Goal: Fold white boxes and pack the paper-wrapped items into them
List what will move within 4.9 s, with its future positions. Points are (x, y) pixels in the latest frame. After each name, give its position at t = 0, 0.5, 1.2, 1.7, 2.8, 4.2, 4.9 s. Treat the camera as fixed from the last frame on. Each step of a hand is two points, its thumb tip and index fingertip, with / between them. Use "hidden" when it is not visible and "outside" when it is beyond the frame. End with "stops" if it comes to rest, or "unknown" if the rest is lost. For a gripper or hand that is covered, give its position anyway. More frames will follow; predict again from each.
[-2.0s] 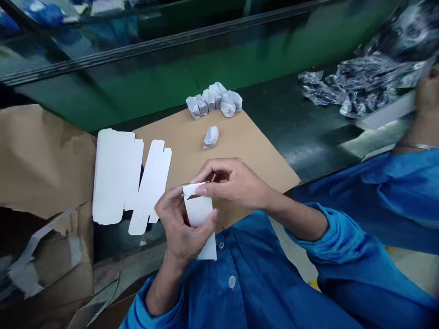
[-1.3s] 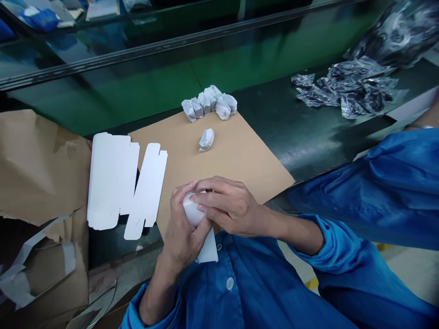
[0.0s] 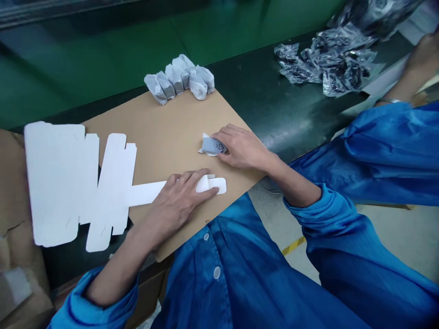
white cardboard box: (171, 191) (168, 191) (160, 190) (155, 185) (155, 202) (164, 208) (250, 136)
paper-wrapped item: (213, 145) (217, 180) (206, 175) (202, 175) (221, 202) (215, 208) hidden
left hand: (198, 196)/(219, 189) (195, 197)/(208, 200) (193, 190)/(204, 184) (197, 186)/(194, 162) (179, 204)/(186, 216) (186, 210)/(177, 220) (172, 185)/(151, 163)
right hand: (220, 150)/(212, 138) (222, 184)/(210, 177) (212, 182)/(204, 161) (207, 181)/(201, 157) (227, 204)/(222, 211) (229, 214)/(212, 204) (270, 110)/(274, 92)

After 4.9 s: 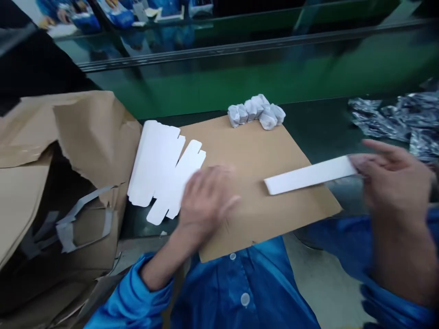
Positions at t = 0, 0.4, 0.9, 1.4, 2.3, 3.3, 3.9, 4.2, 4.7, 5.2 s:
white cardboard box: (312, 175) (342, 173) (342, 173) hidden hidden hidden hidden hidden hidden hidden
white cardboard box: (178, 181) (182, 169) (246, 202) (259, 206) (236, 226) (241, 233) (228, 194) (228, 192) (222, 200) (221, 199)
paper-wrapped item: (234, 116) (234, 116) (234, 116) (234, 116) (234, 116) (234, 116) (234, 116) (236, 114) (236, 158) (236, 151)
left hand: (235, 195)/(230, 171) (189, 190)/(191, 182) (216, 190)/(212, 186) (220, 201)/(223, 196) (243, 208)/(230, 179) (246, 213)/(230, 176) (212, 173)/(190, 156) (232, 204)/(238, 187) (231, 207)/(234, 193) (241, 210)/(248, 190)
right hand: (344, 157)/(352, 142) (237, 181)/(233, 165) (246, 210)/(240, 188) (254, 215)/(243, 193) (251, 194)/(238, 182) (242, 199)/(234, 199) (240, 212)/(230, 185) (246, 130)/(234, 121) (226, 150)/(233, 151) (241, 157)/(238, 145)

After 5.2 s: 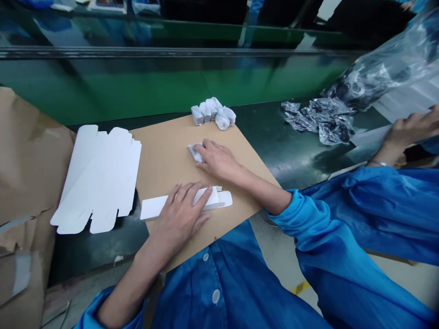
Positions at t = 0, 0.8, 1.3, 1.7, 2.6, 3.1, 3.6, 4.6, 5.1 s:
white cardboard box: (182, 203) (185, 203) (179, 201) (176, 203) (276, 151) (276, 151) (276, 151) (276, 151) hidden
white cardboard box: hidden hidden hidden hidden (187, 191) (208, 209) (215, 205) (218, 189) (188, 222)
paper-wrapped item: (197, 153) (241, 196) (223, 192) hidden hidden hidden hidden hidden hidden
left hand: (205, 209)/(209, 189) (201, 210)/(217, 212) (201, 209)/(215, 208) (203, 195)/(213, 181) (162, 212)/(155, 185) (177, 220)/(180, 207) (176, 212)/(180, 208) (162, 205)/(162, 191) (198, 204)/(175, 179)
right hand: (200, 158)/(197, 146) (237, 194)/(229, 183) (221, 200)/(214, 191) (215, 183)/(214, 170) (194, 198)/(181, 177) (208, 222)/(195, 191) (210, 219)/(196, 194) (222, 193)/(220, 176) (198, 215)/(185, 191)

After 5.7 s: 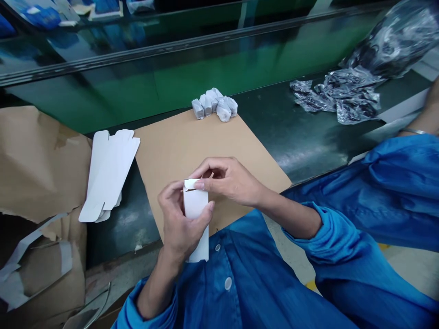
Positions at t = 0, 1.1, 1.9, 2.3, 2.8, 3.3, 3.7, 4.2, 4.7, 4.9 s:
white cardboard box: (197, 220) hidden (178, 211) (177, 212) (175, 213) (172, 213) (270, 146) (279, 141) hidden hidden
white cardboard box: hidden hidden hidden hidden hidden hidden (103, 170) (80, 161) (178, 165) (203, 193)
paper-wrapped item: (224, 111) (221, 107) (228, 179) (214, 196) (216, 197) hidden hidden hidden hidden hidden
right hand: (190, 188)/(190, 182) (222, 115)/(226, 111) (235, 186)/(231, 175) (222, 198)/(215, 192) (221, 203)/(219, 196) (207, 210)/(196, 186) (283, 130)/(281, 117) (186, 194)/(178, 187) (178, 185)/(176, 170) (205, 192)/(207, 193)

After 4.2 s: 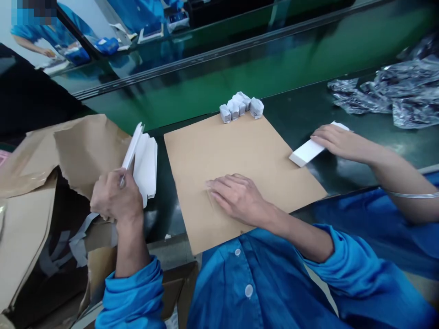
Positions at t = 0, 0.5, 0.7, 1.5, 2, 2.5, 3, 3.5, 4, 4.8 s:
white cardboard box: (130, 157) (207, 166) (234, 192) (253, 193) (234, 173) (245, 200) (235, 211) (244, 206) (233, 208) (224, 186)
left hand: (132, 172)/(134, 171) (198, 194)/(198, 188) (208, 206)/(186, 174) (212, 196)/(212, 191) (226, 207)/(195, 167) (225, 199)/(203, 168) (235, 212)/(225, 187) (235, 206)/(212, 180) (232, 204)/(205, 165) (200, 185)/(176, 162)
right hand: (213, 193)/(206, 186) (207, 184)/(204, 170) (233, 193)/(234, 194) (246, 204)/(231, 185) (240, 192)/(242, 165) (223, 200)/(214, 179) (241, 161)/(233, 163) (214, 187)/(213, 184) (219, 202)/(211, 194) (235, 192)/(226, 186)

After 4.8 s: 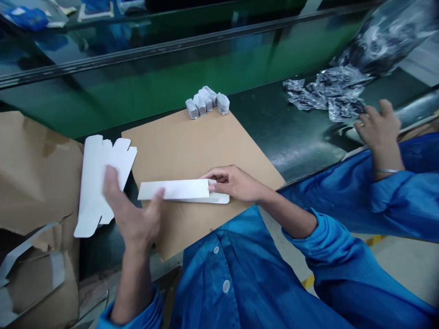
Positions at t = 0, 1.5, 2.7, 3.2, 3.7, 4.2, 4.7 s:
white cardboard box: (180, 191) (186, 199) (176, 200) (264, 144) (264, 144) hidden hidden
white cardboard box: hidden hidden hidden (104, 163) (197, 202) (209, 201) (193, 168)
paper-wrapped item: (223, 103) (232, 143) hidden hidden hidden hidden hidden
left hand: (165, 190)/(132, 166) (191, 205)/(218, 194) (203, 200)/(215, 186) (111, 194)/(104, 179) (157, 204)/(154, 192) (176, 208)/(178, 198) (170, 216)/(138, 179)
right hand: (204, 192)/(195, 186) (238, 143)/(237, 139) (211, 188)/(204, 167) (241, 147)/(238, 135) (211, 202)/(201, 189) (212, 215)/(196, 187) (207, 188)/(205, 163)

